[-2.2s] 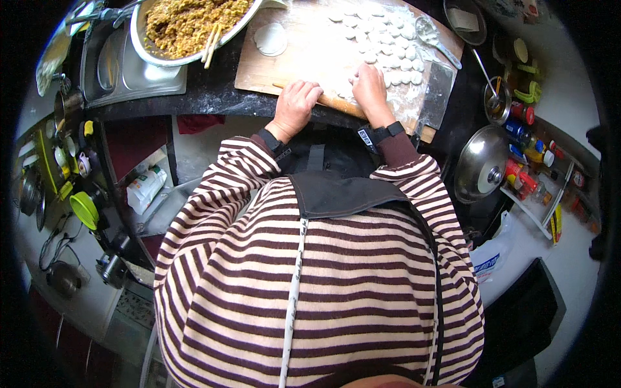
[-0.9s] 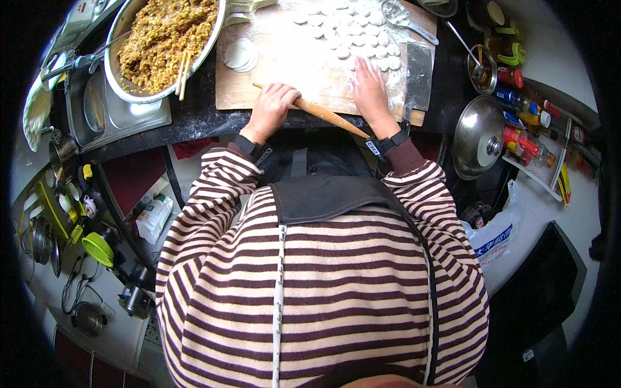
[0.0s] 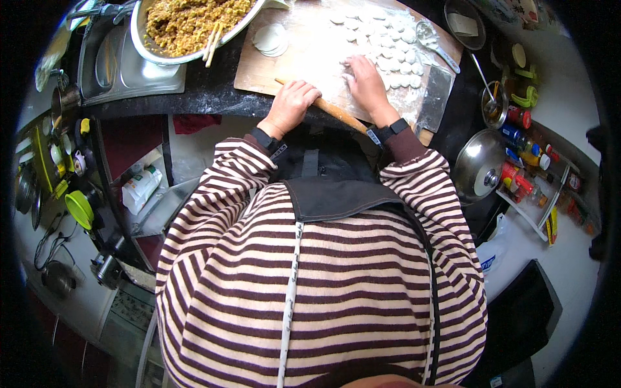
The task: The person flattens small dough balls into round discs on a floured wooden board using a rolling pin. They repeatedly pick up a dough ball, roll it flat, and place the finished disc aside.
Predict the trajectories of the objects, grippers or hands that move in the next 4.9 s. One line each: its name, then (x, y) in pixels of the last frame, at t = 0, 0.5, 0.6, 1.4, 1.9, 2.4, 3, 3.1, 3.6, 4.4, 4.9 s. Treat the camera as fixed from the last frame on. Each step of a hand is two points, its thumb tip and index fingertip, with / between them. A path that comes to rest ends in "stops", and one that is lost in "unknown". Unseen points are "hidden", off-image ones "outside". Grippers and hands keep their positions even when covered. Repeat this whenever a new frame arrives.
wooden rolling pin: (328, 108) (328, 105) (324, 100) (347, 80) (351, 77) (343, 89) (344, 85) (343, 85) (350, 75) (349, 76) (325, 94)
white dough piece: (347, 70) (336, 79) (334, 81) (339, 77) (335, 76) (338, 80) (335, 79) (334, 79) (333, 78) (336, 70) (329, 78)
left hand: (310, 100)/(316, 94) (310, 98)/(316, 93) (307, 95)/(314, 88) (328, 72)/(326, 37) (326, 69)/(324, 34) (322, 80)/(315, 45) (320, 76)/(311, 42) (322, 72)/(312, 39) (325, 67)/(314, 34) (331, 55)/(323, 24) (309, 88)/(312, 81)
right hand: (351, 76)/(347, 63) (328, 83)/(338, 55) (326, 85)/(335, 60) (363, 117)/(390, 94) (364, 116)/(391, 93) (362, 119)/(386, 95) (364, 114)/(387, 90) (363, 112)/(387, 88) (362, 108)/(394, 88) (363, 98)/(395, 80) (341, 75)/(343, 69)

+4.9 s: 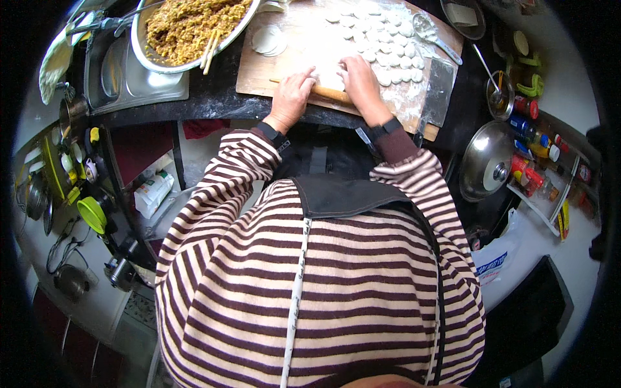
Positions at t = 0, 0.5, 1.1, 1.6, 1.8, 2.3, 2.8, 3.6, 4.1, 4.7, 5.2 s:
wooden rolling pin: (327, 93) (319, 100) (316, 100) (333, 103) (336, 102) (331, 102) (347, 77) (343, 80) (337, 94) (323, 102) (322, 106)
white dough piece: (330, 77) (333, 83) (267, 41) stops
white dough piece: hidden hidden hidden (358, 78) (355, 78) (330, 73) (329, 72) (327, 78) (329, 83) (330, 79) (317, 70)
left hand: (310, 88)/(313, 81) (308, 98)/(310, 92) (304, 99)/(306, 93) (314, 98)/(318, 92) (320, 97)/(324, 92) (315, 98)/(317, 92) (320, 70)/(314, 38) (319, 84)/(307, 48) (311, 100)/(299, 65) (306, 99)/(309, 92) (304, 105)/(308, 99)
right hand: (342, 73)/(344, 67) (340, 71)/(347, 67) (323, 26)/(327, 4) (361, 91)/(357, 71) (351, 79)/(357, 70) (353, 83)/(346, 78) (365, 112)/(388, 85) (368, 104)/(394, 80) (364, 105)/(388, 80) (340, 77)/(348, 70) (321, 66)/(319, 64)

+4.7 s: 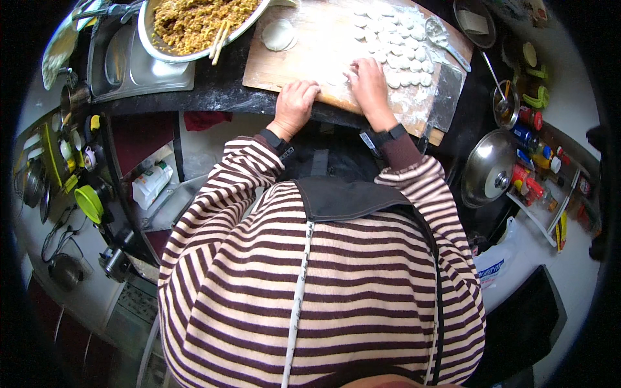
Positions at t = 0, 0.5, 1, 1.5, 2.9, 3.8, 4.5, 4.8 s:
wooden rolling pin: (330, 100) (330, 104) (346, 88) (343, 93) (341, 95) (390, 69) (404, 69) (419, 74)
white dough piece: (339, 78) (326, 68) (338, 88) (340, 86) (339, 86) (337, 87) (315, 56) (269, 38)
left hand: (313, 96)/(317, 89) (311, 102)/(316, 96) (319, 86)/(322, 74) (321, 90)/(318, 55) (314, 109)/(305, 71) (331, 73)/(329, 52) (316, 51)/(311, 46) (299, 34)/(288, 17)
right hand: (349, 77)/(357, 70) (330, 64)/(328, 62) (389, 103)/(390, 85) (359, 129)/(382, 101) (365, 119)/(386, 92) (411, 114)/(416, 107) (415, 118)/(420, 115) (420, 120)/(424, 118)

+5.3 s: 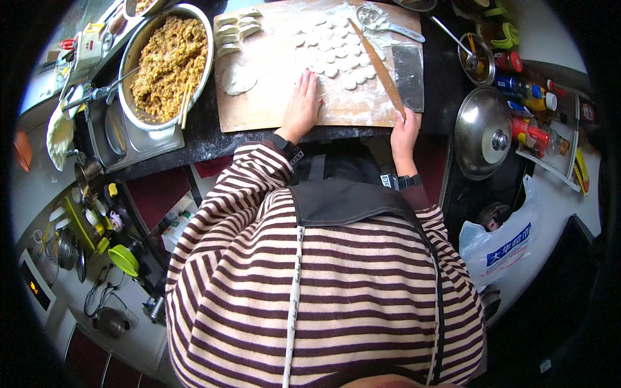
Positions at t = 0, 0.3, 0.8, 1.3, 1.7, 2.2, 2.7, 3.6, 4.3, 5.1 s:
wooden rolling pin: (380, 70) (341, 79) (276, 74) (265, 70) (277, 65) (283, 66) (275, 58) (283, 68) (316, 95) (313, 90)
white dough piece: hidden hidden hidden hidden hidden hidden hidden (341, 79) (321, 95) (315, 99)
left hand: (320, 99)/(314, 74) (310, 85)/(305, 52) (274, 110)/(265, 114) (274, 107)/(273, 108) (272, 103)/(270, 103) (265, 102)/(265, 96) (267, 94)/(260, 89) (274, 101)/(267, 96) (299, 103)/(294, 81) (294, 104)/(271, 73)
right hand: (397, 112)/(401, 107) (373, 102)/(378, 93) (362, 23)/(360, 13) (337, 51)/(325, 44) (301, 88)/(303, 67) (305, 84)/(295, 66) (279, 87)/(286, 57) (329, 76)/(336, 51) (346, 107)/(360, 79) unknown

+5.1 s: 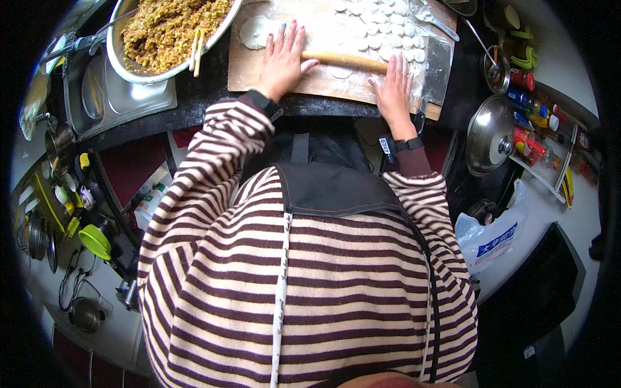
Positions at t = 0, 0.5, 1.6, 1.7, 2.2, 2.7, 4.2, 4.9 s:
wooden rolling pin: (343, 61) (341, 78) (338, 82) (337, 83) (324, 96) (329, 93) (345, 73) (346, 75)
white dough piece: (341, 71) (340, 68) (335, 68) (335, 67) (307, 56) (261, 32) stops
white dough piece: hidden hidden hidden hidden hidden (363, 57) (347, 68) (345, 68)
left hand: (317, 71)/(300, 34) (316, 90)/(306, 50) (299, 81)/(303, 71) (301, 86)/(303, 78) (299, 96)/(302, 92) (296, 92)/(300, 88) (326, 75)/(317, 35) (321, 87)/(314, 48)

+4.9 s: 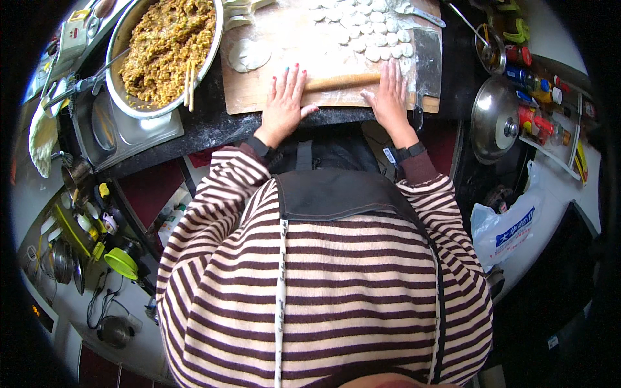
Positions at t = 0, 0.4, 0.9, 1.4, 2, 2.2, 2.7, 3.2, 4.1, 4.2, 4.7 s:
wooden rolling pin: (339, 81) (337, 76) (332, 63) (334, 95) (317, 103) (327, 104) (345, 104) (347, 73) (343, 72) (343, 61) (343, 79)
white dough piece: (337, 75) (336, 76) (331, 76) (332, 73) (248, 56) stops
left hand: (317, 98)/(303, 61) (313, 91)/(295, 56) (312, 70)/(292, 38) (306, 95)/(310, 85) (297, 110)/(301, 101) (299, 108)/(302, 100) (317, 104)/(322, 95) (313, 76)/(313, 67) (321, 79)/(305, 44) (318, 74)/(300, 41) (317, 92)/(306, 54)

